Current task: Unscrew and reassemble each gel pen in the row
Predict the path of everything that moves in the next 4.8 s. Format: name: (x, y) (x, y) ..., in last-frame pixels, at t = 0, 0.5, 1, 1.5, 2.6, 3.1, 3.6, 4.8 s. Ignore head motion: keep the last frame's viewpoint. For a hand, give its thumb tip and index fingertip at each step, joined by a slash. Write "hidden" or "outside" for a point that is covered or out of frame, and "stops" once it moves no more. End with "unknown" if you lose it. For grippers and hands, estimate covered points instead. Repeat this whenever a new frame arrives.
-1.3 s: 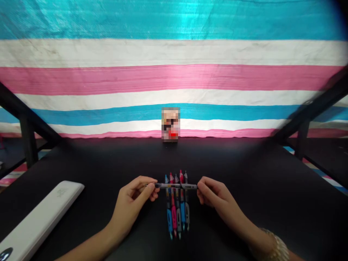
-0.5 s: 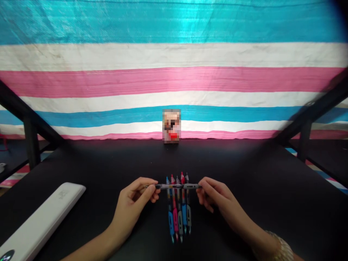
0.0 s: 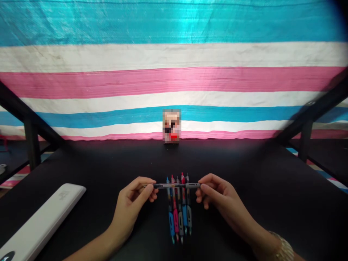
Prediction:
clear gel pen with grey grip: (177, 186) (179, 181) (179, 183) (176, 190) (176, 191) (175, 188) (175, 190) (154, 185)
left hand: (152, 184)/(154, 184) (148, 180)/(148, 181) (148, 182)/(149, 182) (156, 188)/(156, 189) (155, 187)/(155, 187) (155, 186)/(155, 186) (156, 186)/(156, 187) (145, 172)/(142, 159)
right hand: (199, 184)/(199, 187) (213, 178)/(216, 183) (213, 180)/(217, 184) (201, 191)/(201, 190) (199, 193)/(195, 191) (200, 192)/(198, 190) (200, 190)/(198, 193) (192, 209)/(183, 204)

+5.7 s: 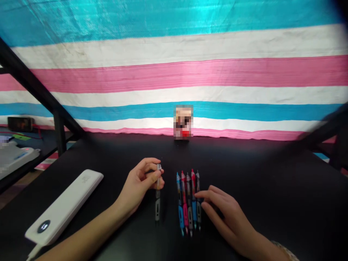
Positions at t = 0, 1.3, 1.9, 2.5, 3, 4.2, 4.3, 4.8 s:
clear gel pen with grey grip: (158, 194) (141, 193) (136, 195) (132, 196) (141, 175) stops
blue gel pen: (180, 203) (180, 203) (180, 203) (180, 203) (180, 203) (182, 194) (184, 191) (182, 191)
left hand: (163, 170)/(160, 163) (156, 167)/(153, 162) (148, 176)/(146, 169) (142, 175)/(142, 168) (169, 193)/(177, 191) (175, 202)/(180, 186) (171, 195)/(176, 183) (167, 189)/(172, 187)
right hand: (205, 203)/(195, 198) (204, 203)/(195, 198) (204, 203)/(195, 198) (205, 202)/(196, 198) (207, 198)/(197, 195) (207, 197)/(203, 201) (209, 194)/(206, 201) (209, 192)/(208, 200)

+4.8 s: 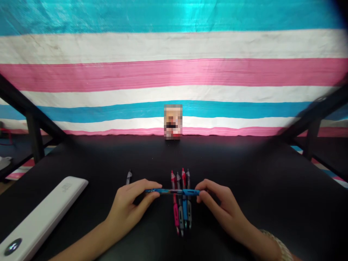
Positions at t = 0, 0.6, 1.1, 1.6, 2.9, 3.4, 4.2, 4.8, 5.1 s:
blue gel pen: (172, 191) (172, 188) (172, 188) (174, 182) (176, 188) (174, 192) (172, 189) (172, 190) (173, 192)
left hand: (156, 191)/(161, 188) (155, 189)/(160, 187) (155, 188)/(160, 186) (152, 180)/(154, 181) (157, 186)/(158, 187) (160, 190)/(159, 192) (158, 183)/(156, 189) (159, 184)/(158, 190) (160, 189)/(159, 191)
right hand: (197, 191)/(197, 199) (197, 184)/(199, 195) (196, 185)/(197, 192) (203, 181)/(206, 185) (203, 188)/(205, 188) (202, 191)/(203, 204) (200, 191)/(197, 194) (198, 194)/(196, 197) (200, 192)/(201, 204)

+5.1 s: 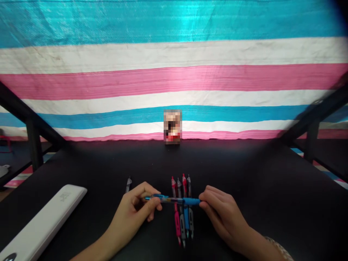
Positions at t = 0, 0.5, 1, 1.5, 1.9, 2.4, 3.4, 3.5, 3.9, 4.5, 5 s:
blue gel pen: (174, 200) (173, 202) (151, 210) (149, 223) (149, 222) (146, 221) (128, 211) (127, 212) (133, 194) stops
left hand: (161, 196)/(160, 198) (159, 201)/(156, 200) (149, 180)/(146, 169) (152, 184)/(151, 177) (152, 185)/(149, 178) (151, 185)/(150, 177) (135, 184)/(138, 176) (134, 183)/(138, 175) (167, 214)/(180, 212) (167, 212)/(173, 212) (164, 213)/(175, 204)
right hand: (201, 199)/(203, 212) (196, 201)/(203, 217) (192, 216)/(186, 216) (195, 215)/(187, 214) (195, 213)/(188, 212) (196, 211)/(188, 210) (196, 212)/(188, 212) (196, 211)/(188, 212) (195, 209)/(188, 208) (191, 224)/(189, 223) (194, 215)/(196, 227)

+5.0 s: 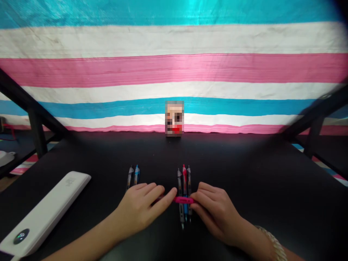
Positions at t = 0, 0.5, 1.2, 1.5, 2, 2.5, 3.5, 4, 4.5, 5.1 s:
pink gel pen: (172, 199) (173, 196) (176, 187) (176, 185) (176, 186) (176, 183) (175, 183) (177, 182) (180, 178) (180, 178)
left hand: (165, 198)/(175, 191) (161, 198)/(169, 194) (156, 188)/(164, 184) (156, 184)/(164, 182) (157, 183)/(164, 182) (154, 182)/(161, 179) (155, 181)/(161, 178) (155, 181)/(161, 180) (151, 177)/(155, 177) (151, 179)/(156, 177)
right hand: (193, 201)/(194, 212) (196, 194)/(191, 198) (201, 186)/(198, 194) (198, 189)/(195, 186) (198, 183)/(202, 198) (198, 182)/(199, 192) (198, 180)/(197, 188) (200, 183)/(202, 184) (217, 179)/(221, 179) (217, 179)/(221, 180)

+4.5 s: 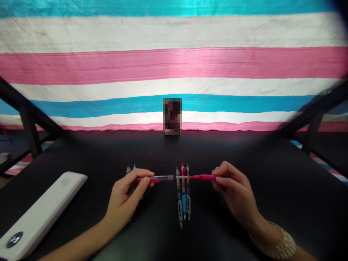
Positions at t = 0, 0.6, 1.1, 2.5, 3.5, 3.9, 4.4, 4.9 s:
pink gel pen: (178, 177) (179, 177) (176, 183) (173, 184) (163, 184) (151, 197) (150, 197) (148, 192)
left hand: (148, 177)/(153, 176) (148, 179)/(154, 177) (155, 185)/(161, 182) (155, 181)/(160, 181) (152, 177)/(152, 173) (151, 171)/(148, 159) (150, 172)/(148, 162) (148, 171)/(146, 160)
right hand: (215, 178)/(219, 178) (216, 178)/(220, 179) (200, 184)/(201, 184) (199, 187)/(197, 191) (191, 200)/(185, 202) (191, 200)/(183, 197) stops

